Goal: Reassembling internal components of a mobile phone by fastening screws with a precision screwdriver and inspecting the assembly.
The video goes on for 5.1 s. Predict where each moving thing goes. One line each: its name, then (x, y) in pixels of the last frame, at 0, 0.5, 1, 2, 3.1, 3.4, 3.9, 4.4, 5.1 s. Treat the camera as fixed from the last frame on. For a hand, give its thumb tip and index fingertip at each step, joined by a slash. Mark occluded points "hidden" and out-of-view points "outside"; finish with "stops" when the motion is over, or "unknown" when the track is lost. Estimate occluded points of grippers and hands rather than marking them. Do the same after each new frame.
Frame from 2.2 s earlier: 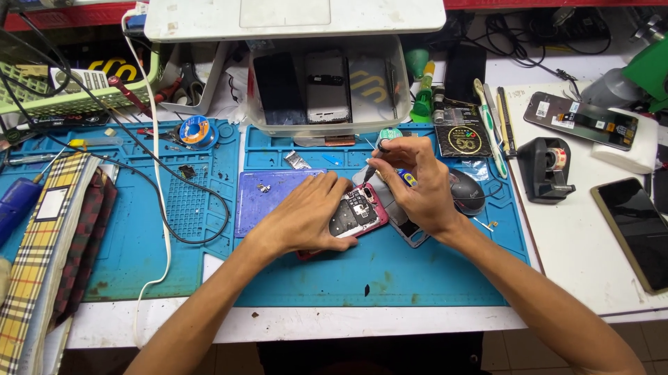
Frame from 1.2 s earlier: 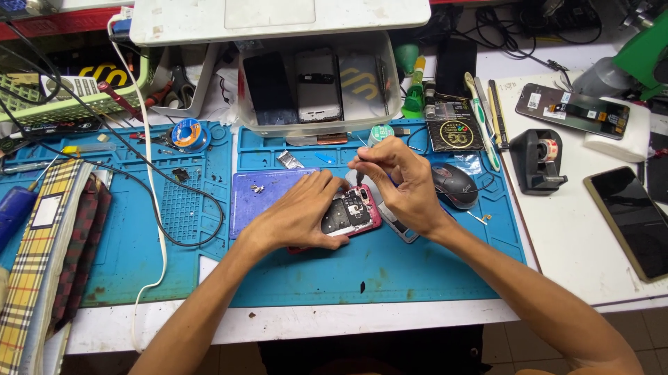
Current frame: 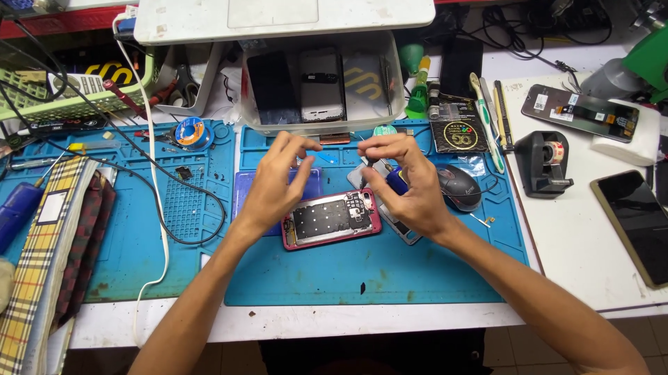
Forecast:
dark precision screwdriver: (368, 169) (365, 171) (371, 164) (359, 173) (354, 181) stops
left hand: (314, 159)/(324, 150) (332, 176)/(339, 172) (343, 190)/(348, 183) (312, 177)/(309, 170) (333, 211)/(331, 163) (332, 211)/(331, 166) (334, 210)/(333, 171) (334, 209)/(335, 173) (339, 208)/(341, 181)
right hand: (365, 169)/(368, 153) (366, 166)/(369, 152) (379, 157)/(385, 136) (366, 169)/(370, 150) (357, 178)/(359, 168) (361, 172)/(359, 164) (364, 173)/(362, 163) (365, 174)/(365, 164) (362, 172)/(362, 155)

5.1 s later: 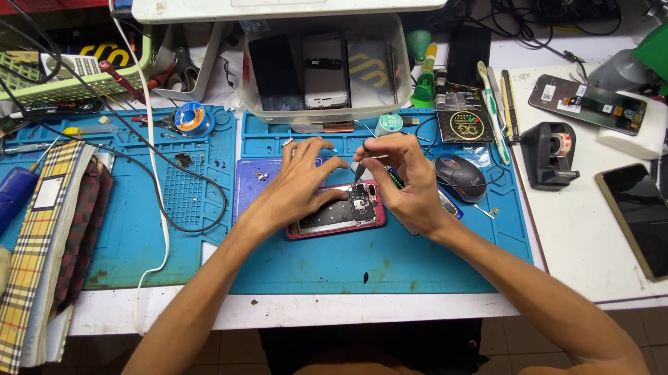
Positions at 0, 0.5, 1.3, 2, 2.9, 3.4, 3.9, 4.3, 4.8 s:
red phone with its back cover off: (335, 210) (335, 211) (336, 208) (333, 205) (344, 203) (344, 202) (345, 203) (349, 212) (351, 220)
dark precision screwdriver: (361, 167) (377, 156) (379, 164) (382, 162) (382, 158) (381, 157) (385, 151) (379, 154) (380, 157)
left hand: (342, 197)/(345, 170) (335, 176)/(331, 174) (349, 237)/(343, 188) (346, 230)/(338, 179) (364, 213)/(340, 165) (367, 211)/(340, 165) (371, 208)/(337, 164) (374, 213)/(346, 163) (377, 207)/(353, 168)
right hand: (368, 161)/(369, 143) (386, 152)/(398, 132) (381, 156)/(387, 136) (385, 152)/(392, 135) (383, 147)/(386, 131) (377, 150)/(384, 140) (383, 140)/(388, 132) (374, 150)/(378, 138) (377, 154)/(389, 141)

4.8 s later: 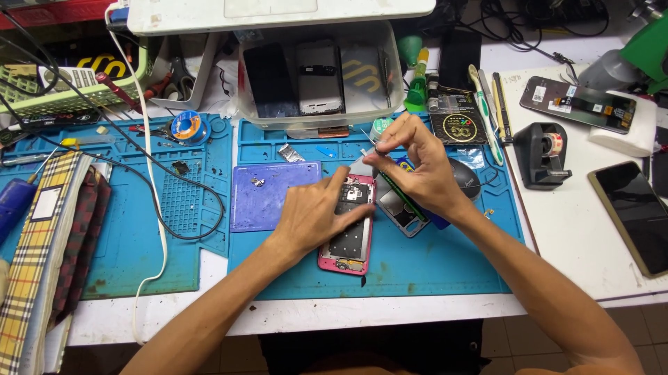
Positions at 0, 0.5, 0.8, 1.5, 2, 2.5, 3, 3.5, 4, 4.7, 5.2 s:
dark precision screwdriver: (375, 160) (373, 162) (374, 151) (385, 141) (387, 139) (384, 145) (375, 157) (369, 167) (367, 170) (364, 173) (370, 173)
left hand: (373, 210)/(349, 172) (337, 173)/(341, 169) (348, 188)/(354, 173) (305, 158)/(307, 154) (328, 169)/(325, 152) (364, 222)/(357, 175) (361, 215)/(349, 174) (362, 216)/(349, 173) (361, 217)/(349, 173) (361, 219)/(349, 172) (351, 214)/(339, 149)
right hand: (372, 157)/(383, 145) (368, 158)/(368, 142) (385, 138)/(394, 122) (394, 126)/(410, 109) (396, 125)/(410, 109) (394, 128)/(408, 113) (375, 146)/(382, 131) (369, 159)/(371, 144) (367, 160)/(369, 146) (361, 170)/(362, 158) (365, 169)/(378, 158)

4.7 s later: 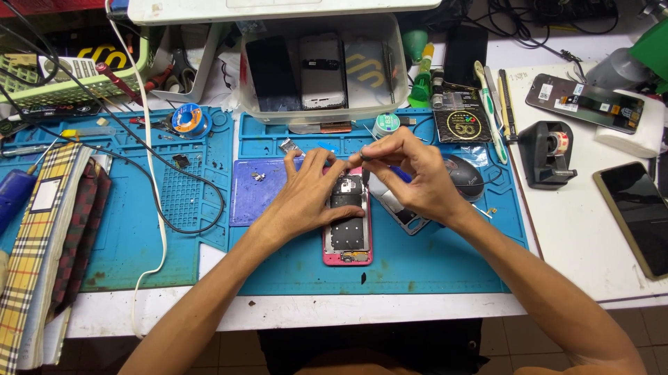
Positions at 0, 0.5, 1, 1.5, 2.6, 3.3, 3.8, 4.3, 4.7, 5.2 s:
red phone with its back cover off: (347, 216) (347, 216) (348, 216) (347, 216) (347, 216) (348, 215) (348, 215) (350, 217) (343, 177) (346, 202)
dark precision screwdriver: (365, 170) (372, 169) (372, 166) (371, 169) (379, 147) (388, 137) (394, 133) (410, 117) (425, 112) (407, 124)
left hand: (362, 216)/(350, 169) (352, 211)/(340, 145) (355, 211)/(342, 142) (354, 209)/(348, 151) (349, 184)/(347, 183) (286, 203)/(355, 195) (320, 214)/(378, 206) (340, 204)/(336, 207) (355, 197)/(346, 143) (354, 183)/(342, 157)
right hand: (363, 166)/(364, 154) (367, 165)/(380, 155) (370, 160)/(374, 148) (370, 163)/(376, 147) (392, 135)/(405, 116) (402, 123)/(416, 106) (411, 116)/(427, 100) (431, 98)/(451, 86) (451, 92)/(471, 79) (425, 105)/(444, 93)

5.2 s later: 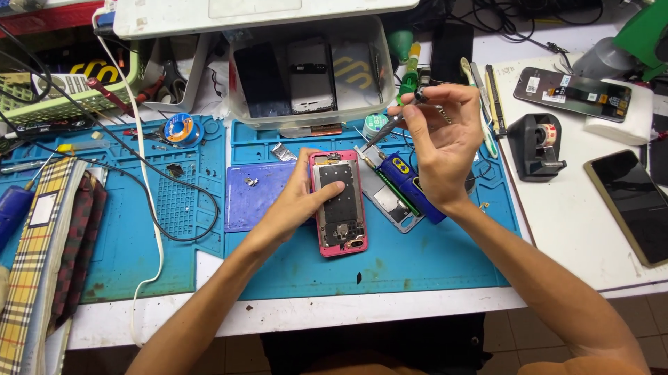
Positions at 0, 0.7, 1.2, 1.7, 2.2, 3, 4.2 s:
red phone with its back cover off: (338, 203) (348, 222) stops
dark precision screwdriver: (391, 124) (365, 152) (355, 159) (348, 165) (343, 169) (335, 163) (325, 170)
left hand: (345, 184)/(333, 159) (352, 203)/(338, 177) (349, 204)/(336, 176) (345, 201)/(334, 173) (344, 199)/(335, 173) (348, 181)/(347, 173) (344, 187)/(326, 175)
right hand: (407, 104)/(425, 92) (366, 140)/(376, 124) (357, 152)/(361, 137) (353, 164)/(357, 150) (349, 165)/(351, 153) (337, 158)/(335, 148) (330, 174)/(326, 168)

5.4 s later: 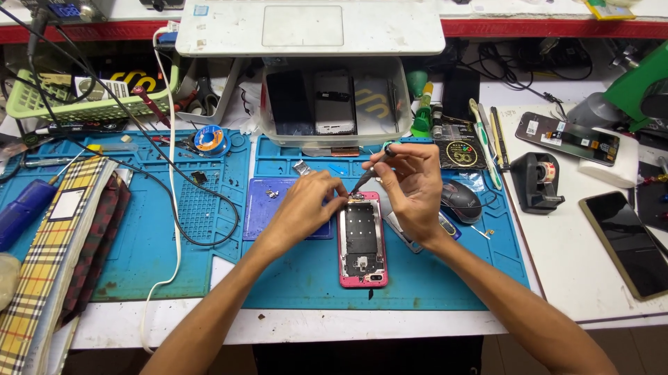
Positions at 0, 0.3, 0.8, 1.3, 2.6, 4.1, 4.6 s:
red phone with its back cover off: (362, 240) (362, 240) (362, 240) (362, 240) (333, 183) stops
dark precision screwdriver: (371, 172) (369, 174) (353, 184) hidden hidden hidden hidden
left hand: (343, 202)/(344, 200) (317, 181)/(317, 182) (320, 178)/(326, 174) (347, 203)/(351, 189) (320, 154)/(313, 145) (360, 185)/(311, 127) (355, 183)/(311, 129)
right hand: (379, 165)/(393, 145) (376, 169)/(389, 148) (359, 182)/(365, 165) (367, 173)/(365, 159) (350, 204)/(349, 153) (349, 215)/(344, 203) (343, 217)/(334, 196)

